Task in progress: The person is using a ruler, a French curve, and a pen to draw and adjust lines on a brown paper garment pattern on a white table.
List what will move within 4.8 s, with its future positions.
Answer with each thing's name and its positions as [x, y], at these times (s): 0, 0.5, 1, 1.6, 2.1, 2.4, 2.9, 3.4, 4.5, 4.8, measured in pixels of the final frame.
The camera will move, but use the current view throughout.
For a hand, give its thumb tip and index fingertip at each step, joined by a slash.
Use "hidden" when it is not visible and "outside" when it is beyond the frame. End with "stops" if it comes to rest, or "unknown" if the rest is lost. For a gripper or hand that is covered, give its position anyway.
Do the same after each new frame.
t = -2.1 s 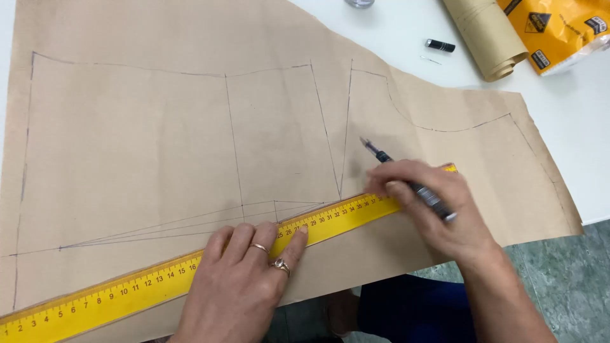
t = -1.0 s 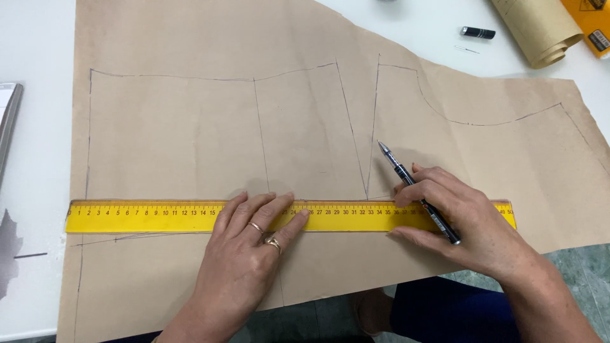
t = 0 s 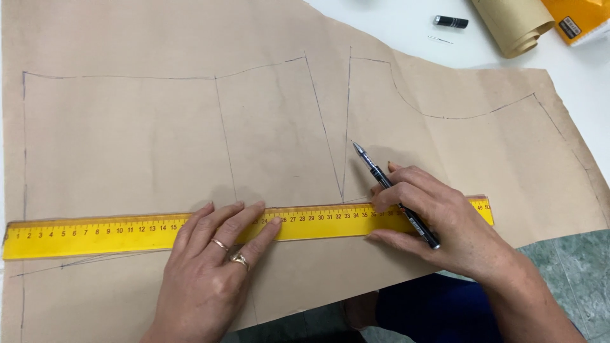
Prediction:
black pen: [396, 194] [396, 194] [394, 196] [392, 197] [392, 198] [393, 195] [393, 198] [359, 202] [324, 208] [336, 205]
left hand: [249, 260]/[276, 218] [249, 268]/[279, 216] [254, 248]/[276, 217] [250, 268]/[276, 218] [254, 258]/[275, 222] [303, 268]/[281, 222] [325, 291]/[313, 227] [333, 296]/[315, 227] stops
right hand: [373, 236]/[375, 213] [373, 235]/[375, 213] [372, 237]/[373, 216] [368, 239]/[369, 218] [369, 237]/[373, 217] [369, 236]/[373, 215] [369, 240]/[373, 218] [348, 208]/[323, 190] [313, 214]/[301, 207] [322, 210]/[312, 207]

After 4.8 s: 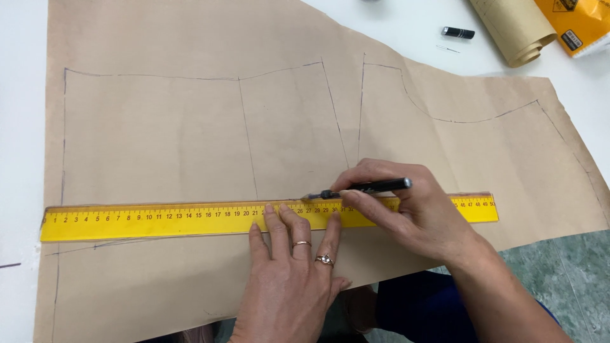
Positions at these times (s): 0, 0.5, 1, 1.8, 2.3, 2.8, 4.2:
yellow straight ruler: [276, 215] [278, 216] [280, 217] [280, 279] [266, 269] [264, 276] [284, 268]
black pen: [357, 190] [421, 191] [394, 188] [515, 167] [388, 223] [343, 236] [347, 248]
left hand: [347, 281]/[334, 215] [349, 279]/[338, 216] [350, 279]/[338, 215] [276, 304]/[268, 274] [256, 264]/[242, 245] [274, 291]/[243, 255] [257, 274]/[238, 245]
right hand: [345, 193]/[334, 192] [405, 190]/[392, 190] [377, 189]/[368, 191] [505, 175]/[471, 154] [361, 275]/[357, 242] [326, 301]/[321, 258] [348, 283]/[332, 265]

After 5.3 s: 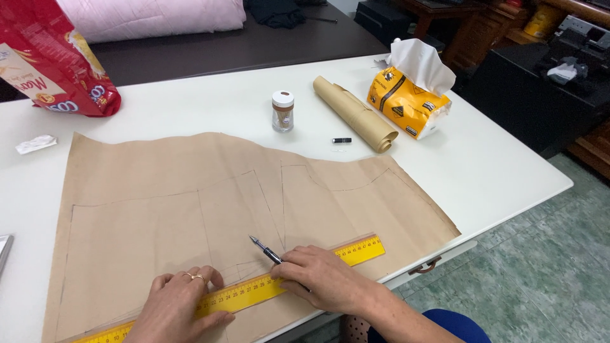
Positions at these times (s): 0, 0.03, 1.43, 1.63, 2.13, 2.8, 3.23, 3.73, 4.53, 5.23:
yellow straight ruler: [240, 295] [241, 295] [209, 204] [180, 209] [234, 183] [238, 238] [242, 239] [244, 226] [239, 221] [238, 223]
black pen: [274, 258] [274, 258] [302, 228] [280, 239] [390, 173] [424, 174] [418, 177] [405, 178] [406, 177] [372, 193]
left hand: [232, 314]/[220, 295] [232, 314]/[220, 295] [239, 256]/[234, 241] [233, 247]/[225, 226] [190, 253]/[199, 239] [217, 245]/[214, 247] [225, 238]/[224, 242] [242, 225]/[236, 222] [232, 217]/[232, 219] [233, 219]/[232, 219]
right hand: [278, 282]/[273, 277] [278, 283]/[273, 278] [272, 263]/[283, 233] [255, 279]/[260, 239] [395, 168]/[379, 165] [430, 169]/[420, 168] [426, 172]/[412, 172] [414, 174]/[401, 173] [413, 172]/[400, 174] [367, 189]/[362, 191]

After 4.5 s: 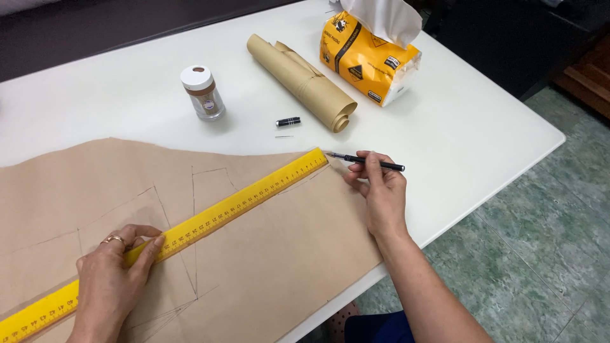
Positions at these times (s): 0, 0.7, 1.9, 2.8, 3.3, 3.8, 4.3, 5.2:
yellow straight ruler: [170, 242] [167, 246] [159, 246] [100, 182] outside [10, 302] [165, 181] [124, 270]
black pen: [365, 161] [324, 188] [323, 189] [331, 180] [188, 303] [196, 265] [303, 177] [226, 200]
brown paper pattern sheet: [143, 257] [143, 257] [143, 257] [143, 257] [143, 257] [143, 257] [168, 269] [193, 277]
left hand: [158, 240]/[161, 240] [159, 244]/[159, 241] [151, 242]/[152, 243] [87, 252]/[90, 259] [10, 293]/[9, 308] [126, 302]/[118, 299] outside/[195, 333] outside/[226, 331]
right hand: [373, 154]/[359, 157] [318, 185]/[312, 187] [315, 186]/[310, 189] [323, 178]/[312, 173] outside/[160, 318] [192, 301]/[166, 266] [293, 205]/[281, 176] [229, 227]/[213, 209]

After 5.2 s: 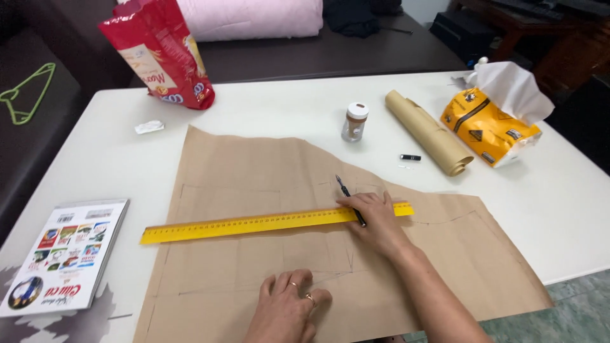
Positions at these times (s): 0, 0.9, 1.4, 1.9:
black pen: [350, 200] [478, 197] outside outside
brown paper pattern sheet: [315, 248] [303, 230] [308, 231] [308, 231]
left hand: [304, 326]/[324, 302] [310, 302]/[319, 287] [260, 310]/[278, 282] [334, 322]/[348, 300]
right hand: [346, 222]/[337, 204] [464, 205]/[454, 198] [579, 276]/[570, 259] outside

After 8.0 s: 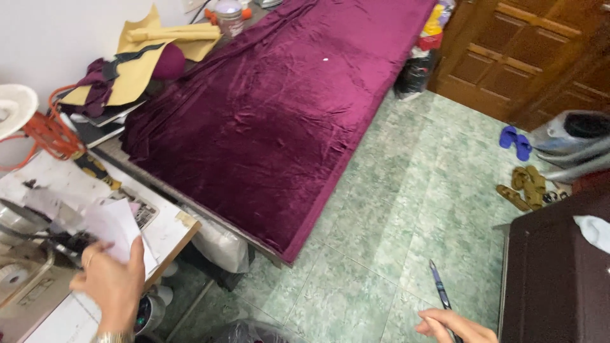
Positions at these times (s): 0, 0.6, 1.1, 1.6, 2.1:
black pen: [443, 297] outside outside hidden hidden
right hand: [431, 317]/[418, 322] outside outside unknown

